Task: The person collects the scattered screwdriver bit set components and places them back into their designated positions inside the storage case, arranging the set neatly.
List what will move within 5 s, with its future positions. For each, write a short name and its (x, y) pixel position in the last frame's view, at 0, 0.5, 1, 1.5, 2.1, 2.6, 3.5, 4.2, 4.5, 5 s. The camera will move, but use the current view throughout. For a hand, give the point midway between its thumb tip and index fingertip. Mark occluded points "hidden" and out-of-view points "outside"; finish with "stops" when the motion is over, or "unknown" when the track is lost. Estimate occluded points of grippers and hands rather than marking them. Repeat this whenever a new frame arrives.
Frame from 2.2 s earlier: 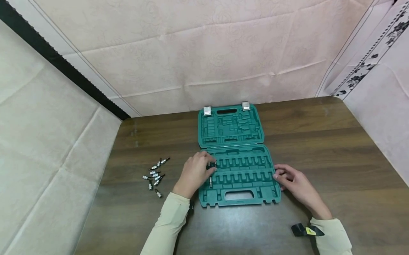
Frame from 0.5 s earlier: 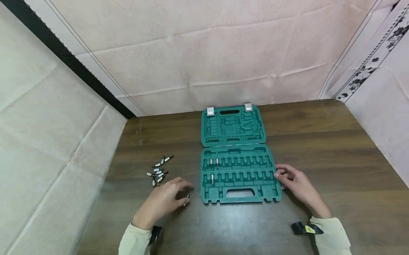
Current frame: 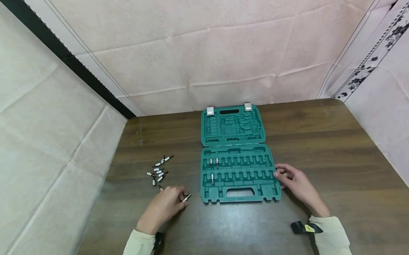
chrome socket with black bit: (186, 198) (188, 197) (186, 196) (186, 193) (186, 193) (188, 193) (193, 186) (202, 182) (206, 180) (211, 178)
left hand: (187, 201) (186, 198) (188, 192) (187, 196) (186, 196) (189, 194) (194, 188) (203, 184) (207, 182) (212, 179)

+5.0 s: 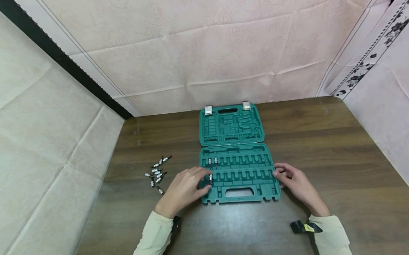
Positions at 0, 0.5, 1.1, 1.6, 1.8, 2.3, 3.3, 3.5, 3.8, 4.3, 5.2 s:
chrome socket with black bit: (210, 178) (214, 179) (217, 177) stops
left hand: (211, 180) (214, 180) (217, 178) (218, 178) (218, 178) (219, 178) (219, 178) (219, 178) (218, 178) (208, 177) (164, 177)

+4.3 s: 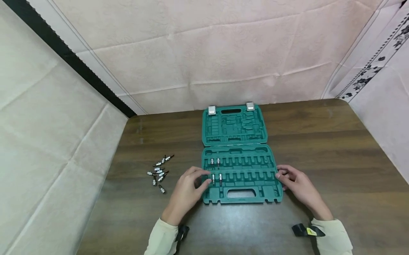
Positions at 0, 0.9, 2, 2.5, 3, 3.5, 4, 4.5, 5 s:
chrome socket with black bit: (162, 174) (161, 177) (169, 180) (174, 180) (177, 181) (181, 183) (182, 183) (188, 181) (194, 177)
left hand: (210, 177) (166, 176) (168, 179) (176, 181) (177, 183) (180, 185) (182, 185) (189, 182) (194, 179)

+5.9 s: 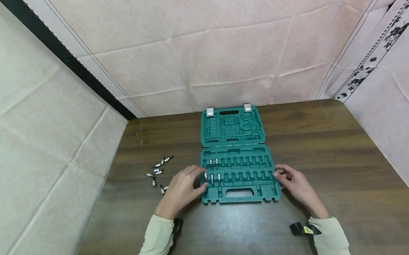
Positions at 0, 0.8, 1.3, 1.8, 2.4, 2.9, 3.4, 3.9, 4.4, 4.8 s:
chrome socket with black bit: (206, 176) (215, 176) (222, 177) (225, 176) stops
left hand: (206, 177) (215, 177) (222, 178) (225, 177) (226, 179) (226, 179) (225, 179) (204, 175) (173, 181) (166, 188)

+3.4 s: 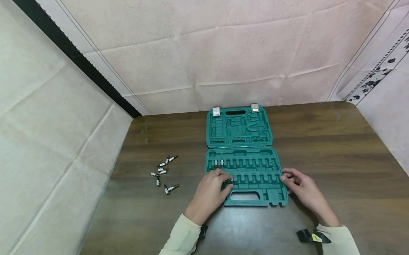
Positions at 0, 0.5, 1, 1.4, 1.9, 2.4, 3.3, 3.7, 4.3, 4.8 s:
chrome socket with black bit: (172, 188) (172, 188) (172, 188) (171, 188) (173, 188) (174, 188) (179, 183) (183, 180) (198, 177) (206, 175)
left hand: (231, 181) (209, 177) (177, 182) (169, 188) (171, 187) (174, 189) (180, 186) (184, 183) (198, 178) (206, 177)

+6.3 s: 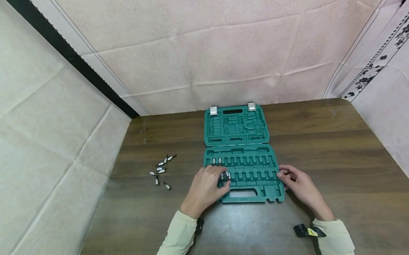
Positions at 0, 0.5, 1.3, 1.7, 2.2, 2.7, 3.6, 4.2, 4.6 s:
chrome socket with black bit: (228, 175) (234, 176) stops
left hand: (227, 175) (233, 177) (237, 178) (237, 178) (237, 179) (237, 180) (193, 175) (170, 184) (167, 186)

